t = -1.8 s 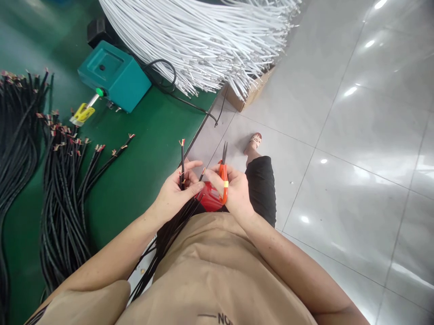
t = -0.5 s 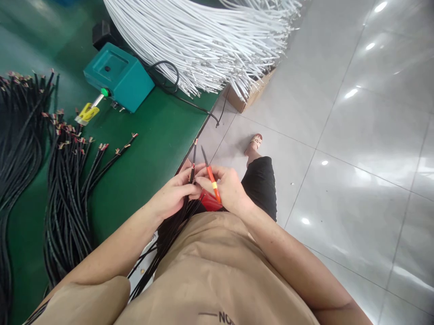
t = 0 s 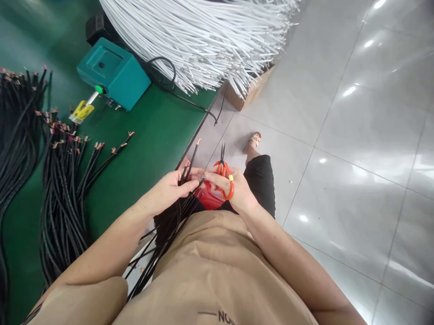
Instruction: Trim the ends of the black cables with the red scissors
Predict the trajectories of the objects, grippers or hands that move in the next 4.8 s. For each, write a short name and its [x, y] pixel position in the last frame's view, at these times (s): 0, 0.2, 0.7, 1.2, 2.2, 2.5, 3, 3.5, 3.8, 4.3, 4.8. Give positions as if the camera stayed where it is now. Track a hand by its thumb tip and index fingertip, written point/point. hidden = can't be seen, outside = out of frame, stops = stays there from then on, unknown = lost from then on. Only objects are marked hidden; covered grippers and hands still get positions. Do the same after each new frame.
red scissors: [224, 172] [227, 169] [220, 172] [224, 164] [208, 178] [221, 165] [226, 164] [218, 163] [222, 163] [221, 164] [217, 170]
left hand: [201, 181]/[206, 172] [202, 183]/[203, 169] [200, 183]/[204, 171] [199, 174]/[207, 176] [192, 169]/[196, 169] [192, 170]/[195, 170] [195, 174]/[193, 155] [199, 177]/[208, 163] [197, 176]/[201, 164] stops
right hand: [206, 173]/[207, 178] [210, 166]/[211, 174] [204, 172]/[210, 184] [207, 161]/[205, 164] [192, 179]/[196, 184] [203, 164]/[203, 168] [207, 160]/[203, 161] [201, 163]/[199, 169] [204, 162]/[207, 170] [204, 163]/[203, 170] [201, 171]/[202, 175]

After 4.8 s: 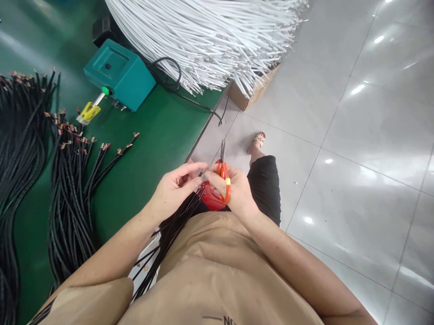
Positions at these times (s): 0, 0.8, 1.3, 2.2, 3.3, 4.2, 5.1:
red scissors: [223, 172] [202, 183] [220, 169] [223, 173] [262, 174] [260, 172] [258, 175]
thin bunch of black cables: [174, 226] [170, 235] [171, 228] [173, 229] [162, 249] stops
thick bundle of black cables: hidden hidden hidden hidden hidden [79, 231] outside
left hand: [203, 179]/[207, 166] [207, 198]/[188, 150] [200, 188]/[204, 161] [199, 184]/[205, 169] [142, 176]/[155, 145] [108, 206]/[87, 195] unknown
right hand: [207, 173]/[207, 177] [193, 185]/[191, 186] [203, 173]/[206, 179] [206, 172]/[207, 179] [261, 172]/[261, 175] stops

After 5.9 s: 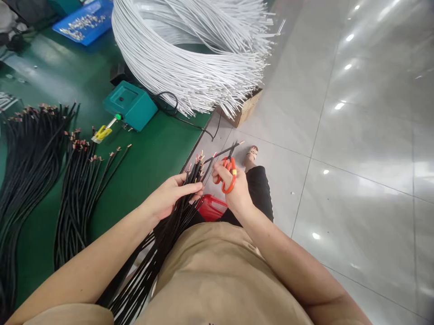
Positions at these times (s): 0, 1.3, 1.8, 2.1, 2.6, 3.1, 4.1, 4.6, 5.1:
red scissors: [230, 168] [222, 169] [219, 172] [221, 177] [227, 175] [214, 179] [218, 178] [218, 183] [220, 177]
left hand: [204, 184]/[203, 182] [203, 186]/[203, 167] [203, 187]/[204, 172] [203, 187]/[204, 169] [202, 187]/[205, 174] [205, 191]/[207, 180] [202, 184]/[205, 174] stops
right hand: [215, 162]/[218, 170] [209, 166]/[209, 177] [207, 171]/[212, 184] [208, 176]/[210, 184] [212, 170]/[208, 174] [201, 177]/[201, 181] [206, 178]/[209, 188] [205, 182]/[206, 188] [207, 177]/[208, 186]

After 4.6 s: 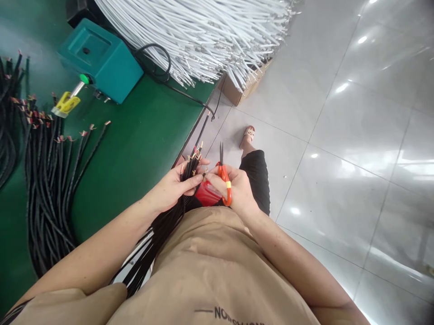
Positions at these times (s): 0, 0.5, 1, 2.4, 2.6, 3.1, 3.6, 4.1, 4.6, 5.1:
red scissors: [223, 175] [227, 169] [228, 170] [221, 190] [221, 190] [222, 192] [225, 191] [224, 193] [223, 190] [231, 188]
left hand: [204, 176]/[208, 162] [205, 178]/[207, 162] [205, 178]/[207, 162] [208, 180]/[209, 170] stops
right hand: [208, 174]/[209, 180] [210, 169]/[212, 179] [212, 166]/[216, 182] [222, 190]/[225, 192] [223, 190]/[227, 191] [225, 192]/[229, 196] [219, 189]/[228, 192] [226, 191]/[230, 197] [225, 189]/[229, 194] [219, 184]/[227, 194]

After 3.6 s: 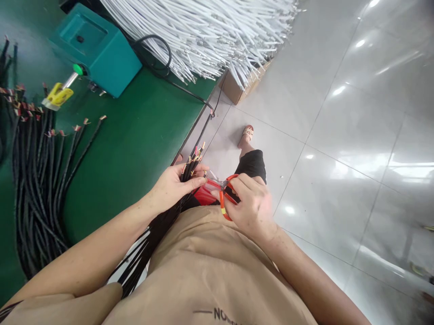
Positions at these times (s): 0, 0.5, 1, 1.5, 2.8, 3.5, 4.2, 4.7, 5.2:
red scissors: [224, 190] [223, 192] [222, 190] [231, 188] [226, 176] [216, 177] [220, 182] [223, 178] [227, 170]
left hand: [207, 179]/[209, 169] [207, 178]/[208, 170] [207, 179]/[210, 172] [206, 178]/[209, 169] [208, 182]/[210, 166] [205, 185]/[210, 164] [205, 181]/[193, 177] [205, 181]/[193, 177] [206, 179]/[206, 178]
right hand: [218, 189]/[227, 192] [225, 191]/[229, 197] [225, 189]/[228, 193] [219, 184]/[227, 194] [209, 179]/[212, 185] [201, 175]/[202, 181] [204, 181]/[206, 185] [206, 179]/[208, 185] [211, 166]/[210, 169]

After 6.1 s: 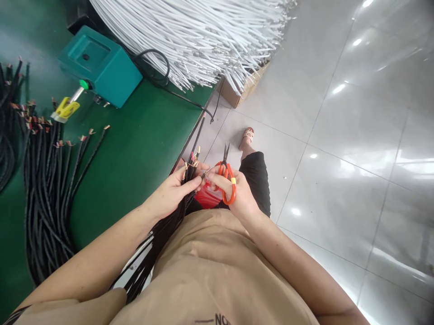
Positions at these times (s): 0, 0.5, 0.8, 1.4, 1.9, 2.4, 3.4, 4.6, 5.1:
red scissors: [226, 174] [225, 174] [223, 176] [223, 174] [216, 186] [219, 188] [220, 187] [222, 184] [220, 187]
right hand: [208, 174]/[211, 180] [208, 172]/[209, 176] [207, 175]/[207, 178] [208, 172]/[209, 177] [216, 186]/[219, 189] [219, 185]/[224, 189] [222, 185]/[227, 187] [217, 184]/[226, 191] [222, 184]/[226, 187]

